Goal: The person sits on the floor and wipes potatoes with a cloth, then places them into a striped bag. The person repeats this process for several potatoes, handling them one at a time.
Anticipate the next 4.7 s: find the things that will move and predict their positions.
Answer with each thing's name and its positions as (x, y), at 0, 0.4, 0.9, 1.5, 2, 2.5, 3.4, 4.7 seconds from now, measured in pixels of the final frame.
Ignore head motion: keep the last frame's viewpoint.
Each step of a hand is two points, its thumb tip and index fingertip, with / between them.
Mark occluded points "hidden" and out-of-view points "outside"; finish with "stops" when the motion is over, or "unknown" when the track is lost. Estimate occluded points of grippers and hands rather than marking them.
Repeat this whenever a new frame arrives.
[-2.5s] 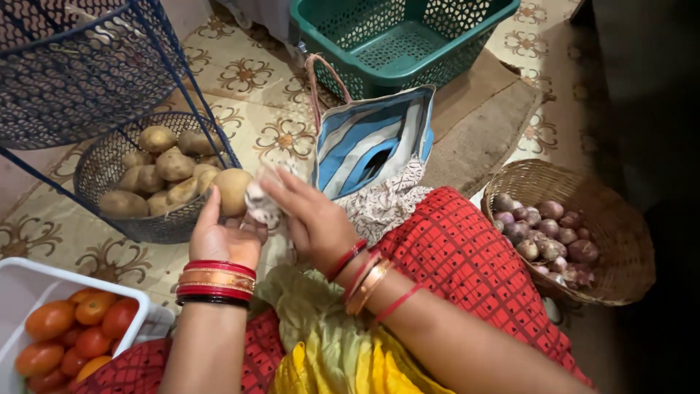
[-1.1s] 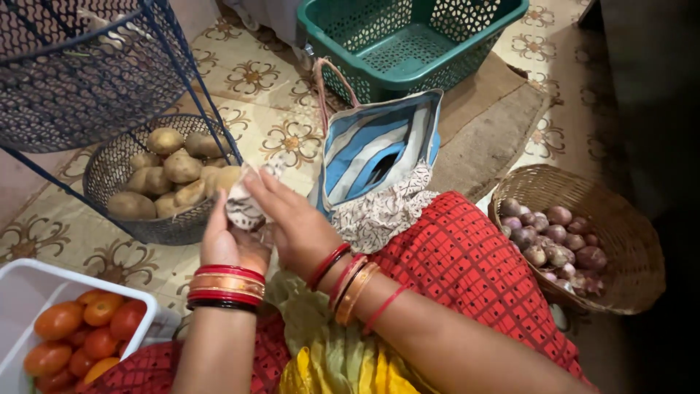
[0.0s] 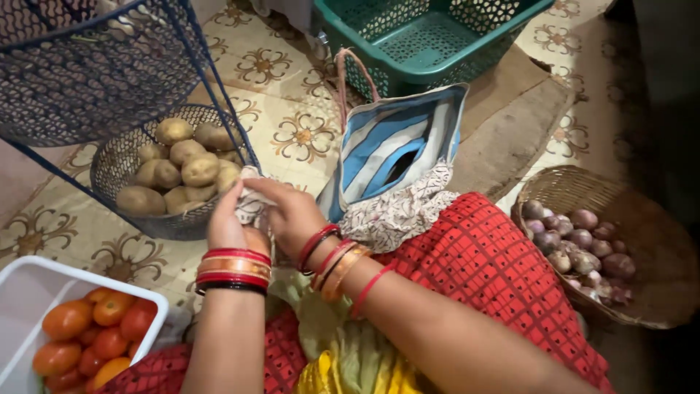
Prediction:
white patterned cloth: (253, 204) (314, 216) (399, 218) (393, 228) (381, 236) (388, 239) (396, 238) (388, 245)
blue and white striped bag: (396, 148) (396, 148) (396, 148) (390, 147) (385, 158) (389, 153) (395, 155) (407, 154)
left hand: (234, 183)/(242, 174) (299, 201)/(307, 190) (345, 207)/(352, 201) (376, 197)/(374, 180) (366, 186)/(354, 175) (359, 169)/(363, 162) (370, 197)/(374, 176) (375, 198)/(391, 186)
right hand: (276, 210)/(247, 179) (318, 198)/(312, 171) (417, 176)/(404, 171) (417, 190)/(411, 168) (407, 211)/(405, 208) (415, 206)/(407, 197) (414, 209)/(410, 200) (409, 216)/(405, 207)

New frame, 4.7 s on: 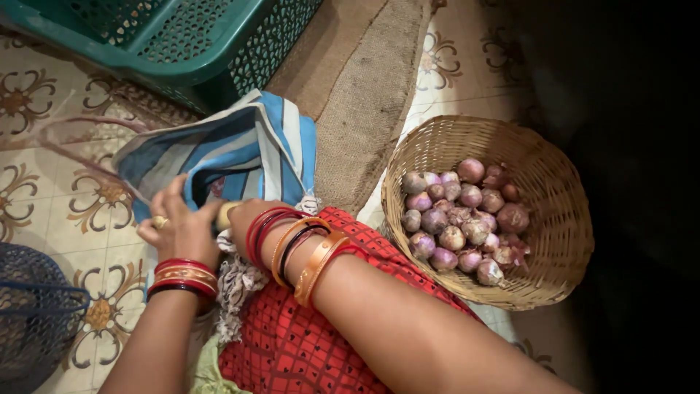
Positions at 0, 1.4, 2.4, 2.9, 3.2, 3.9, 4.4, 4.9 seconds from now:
large oblong potato: (226, 214) outside outside outside outside outside outside outside
white patterned cloth: (237, 282) outside outside outside outside outside outside outside
blue and white striped bag: (221, 167) (169, 196) stops
left hand: (211, 231)/(224, 209) (0, 367)/(16, 344) outside outside outside outside outside outside
right hand: (247, 241)/(245, 228) outside outside (31, 383)/outside (26, 390)/outside outside outside outside

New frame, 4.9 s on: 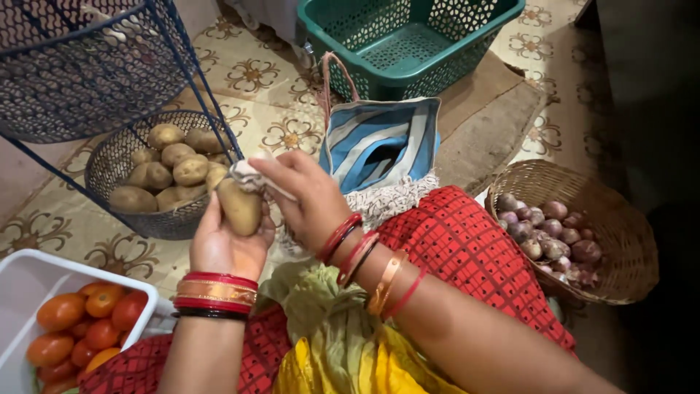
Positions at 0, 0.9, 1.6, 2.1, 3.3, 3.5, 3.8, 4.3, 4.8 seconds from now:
large oblong potato: (240, 205) (243, 208) (239, 205) (237, 205) (242, 211) (231, 211) (242, 201) (262, 202) (267, 198)
white patterned cloth: (250, 176) (256, 179) (246, 232) (245, 235) (257, 186) (248, 227) (277, 168) (279, 184) (281, 183)
left hand: (206, 191)/(236, 180) (207, 193)/(236, 182) (212, 186)/(238, 188) (218, 185)/(233, 187) (209, 188)/(236, 183) (199, 190)/(231, 187) (255, 201)/(241, 184) (281, 209)/(254, 174) (286, 211)/(259, 176)
right hand: (275, 189)/(254, 161) (280, 191)/(259, 162) (266, 254)/(238, 229) (271, 260)/(239, 234) (275, 200)/(259, 175) (271, 249)/(252, 222) (288, 178)/(280, 152) (285, 186)/(280, 169) (292, 184)/(283, 168)

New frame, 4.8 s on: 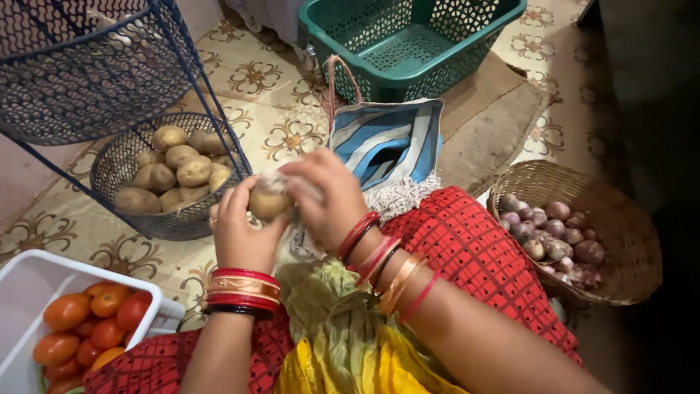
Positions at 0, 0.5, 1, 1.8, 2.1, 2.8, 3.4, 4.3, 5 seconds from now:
large oblong potato: (269, 200) (267, 203) (269, 198) (200, 189) (170, 183) (166, 206) stops
white patterned cloth: (282, 186) (285, 189) (290, 182) (236, 199) (218, 197) (245, 194) (295, 211) (413, 191) (414, 204)
blue and white striped bag: (384, 147) (384, 147) (384, 147) (384, 147) (384, 147) (384, 147) (384, 147) (385, 163) (393, 169)
left hand: (288, 213)/(261, 179) (286, 210)/(253, 187) (282, 205)/(266, 186) (199, 196)/(201, 189) (194, 202)/(177, 184) (211, 191)/(228, 177) (285, 214)/(287, 191) (366, 205)/(356, 173) (375, 203)/(358, 166)
right hand: (293, 186)/(285, 171) (292, 186)/(287, 171) (293, 178)/(289, 168) (245, 212)/(237, 191) (225, 205)/(220, 188) (254, 197)/(248, 180) (302, 175)/(298, 153) (420, 165)/(421, 154) (426, 196)/(416, 157)

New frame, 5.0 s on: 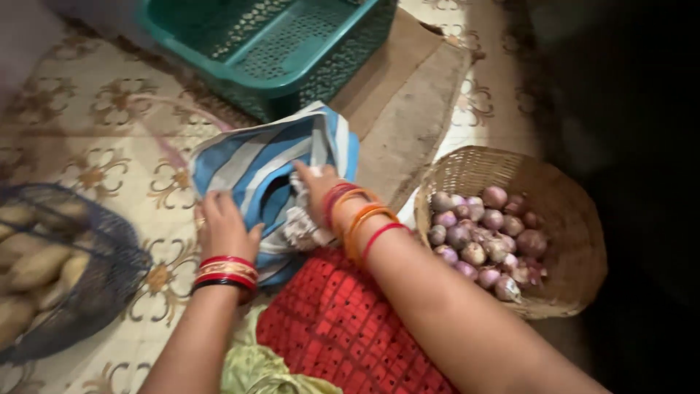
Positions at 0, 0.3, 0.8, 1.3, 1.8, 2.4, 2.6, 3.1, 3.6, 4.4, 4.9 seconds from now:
small pale potato: hidden hidden hidden (298, 205) (298, 205) (287, 207) (284, 207) (278, 208) (271, 211) (265, 199) (231, 188)
white patterned cloth: (305, 217) (306, 224) (307, 234) (321, 226) (320, 232) (312, 242) (311, 244) (314, 245) (312, 247) (304, 232) (275, 181)
blue and white striped bag: (271, 184) (274, 180) (264, 183) (266, 179) (285, 174) (277, 186) (277, 188) (270, 190) (262, 191) (252, 183) (249, 151)
left hand: (263, 226)/(228, 192) (231, 203)/(225, 203) (207, 185)/(195, 187) (208, 189)/(195, 187) (261, 199)/(266, 169) (291, 248)/(303, 215) (279, 243)/(292, 226) (267, 248)/(267, 216) (261, 254)/(256, 226) (263, 212)/(237, 187) (231, 194)/(206, 168)
right hand: (315, 204)/(295, 162) (320, 220)/(284, 173) (315, 212)/(301, 200) (326, 200)/(316, 188) (331, 209)/(323, 188) (330, 234)/(322, 215) (331, 236)/(325, 219) (326, 229)/(320, 215) (314, 222)/(304, 213) (301, 211)/(283, 188) (266, 156)/(270, 137)

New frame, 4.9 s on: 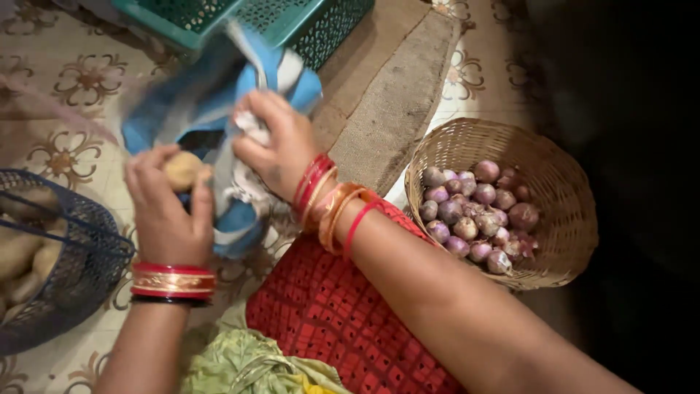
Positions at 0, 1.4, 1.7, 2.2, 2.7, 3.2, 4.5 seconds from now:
small pale potato: (183, 171) (191, 192) (186, 188) (229, 191) hidden hidden (256, 158)
white patterned cloth: (249, 164) (289, 179) (316, 150) (270, 171) (259, 167) (260, 214) (288, 200)
blue and white striped bag: (219, 131) (272, 157) (258, 163) (220, 154) (200, 134) (218, 158) (203, 147)
left hand: (202, 179)/(172, 151) (214, 184)/(166, 156) (210, 181)/(144, 154) (237, 187)/(214, 153) (207, 195)/(215, 165) (231, 223)/(237, 191) (244, 164)/(225, 126)
right hand: (238, 136)/(242, 116) (289, 146)/(302, 129) (337, 102)/(351, 94) (258, 131)/(275, 94) (284, 123)/(291, 101) (304, 204)/(302, 198) (319, 154)/(334, 150)

